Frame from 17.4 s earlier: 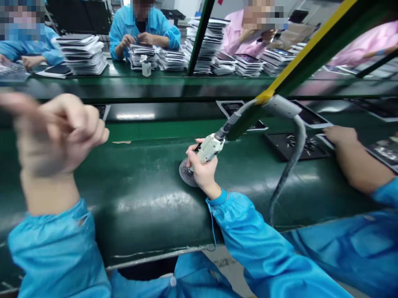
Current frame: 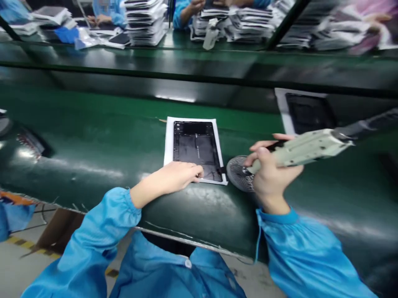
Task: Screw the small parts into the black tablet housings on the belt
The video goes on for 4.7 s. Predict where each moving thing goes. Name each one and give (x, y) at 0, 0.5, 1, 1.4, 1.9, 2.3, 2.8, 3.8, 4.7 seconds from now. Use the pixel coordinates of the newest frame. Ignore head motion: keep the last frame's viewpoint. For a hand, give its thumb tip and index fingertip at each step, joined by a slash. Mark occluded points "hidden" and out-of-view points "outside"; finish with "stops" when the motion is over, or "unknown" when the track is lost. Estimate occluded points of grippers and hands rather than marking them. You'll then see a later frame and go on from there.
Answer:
pale green electric screwdriver: (302, 150) (312, 149) (329, 150) (319, 148) (334, 148) (366, 145) (327, 142) (335, 143) (327, 169)
small black part: (222, 171) (222, 176) (221, 173) (223, 176) (223, 176) (222, 176) (222, 176) (219, 172) (223, 182)
left hand: (199, 180)/(201, 180) (203, 177)/(203, 175) (218, 183)/(221, 180) (217, 180)/(220, 182) (232, 182)/(238, 176) (238, 175)/(250, 174) (219, 178)/(221, 173) (218, 175)/(217, 173) (221, 182)/(223, 179)
right hand: (259, 148)/(278, 141) (265, 147)/(281, 137) (275, 148)/(292, 137) (273, 147)/(283, 135) (283, 145)/(293, 134) (314, 142)/(319, 127) (286, 143)/(288, 126) (290, 150)/(297, 131) (288, 173)/(289, 145)

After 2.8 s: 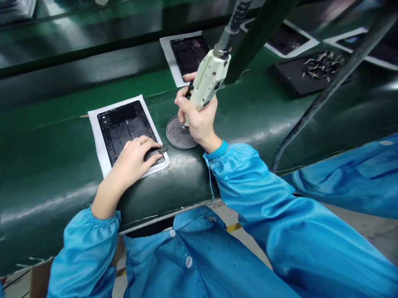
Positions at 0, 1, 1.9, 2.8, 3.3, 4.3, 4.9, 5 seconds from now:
pale green electric screwdriver: (206, 82) (208, 81) (193, 112) (174, 124) (176, 124) (173, 125) (208, 100) (212, 93)
small black part: (162, 150) (156, 148) (162, 156) (164, 156) (166, 157) (166, 157) (163, 156) (162, 157)
left hand: (160, 153)/(161, 147) (157, 151)/(157, 150) (160, 157)/(162, 153) (166, 160)/(167, 155) (166, 159)/(166, 159) (166, 161)/(167, 159) (165, 160)/(165, 154) (164, 160)/(164, 154)
right hand: (178, 98)/(183, 79) (182, 103)/(187, 81) (173, 131)/(170, 101) (159, 137)/(159, 115) (153, 138)/(156, 117) (152, 141)/(152, 128) (177, 115)/(190, 88) (182, 108)/(195, 85)

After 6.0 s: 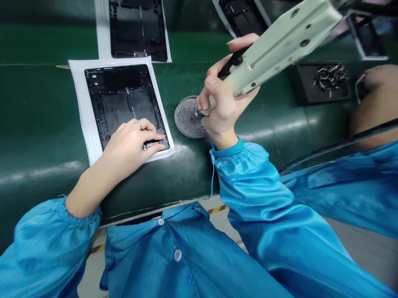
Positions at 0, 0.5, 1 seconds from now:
pale green electric screwdriver: (274, 51) (280, 62) (216, 78)
left hand: (160, 145)/(163, 139) (154, 138)/(165, 137) (152, 137)/(164, 138)
right hand: (225, 80)/(228, 51) (213, 89)/(239, 40) (157, 114)/(165, 80)

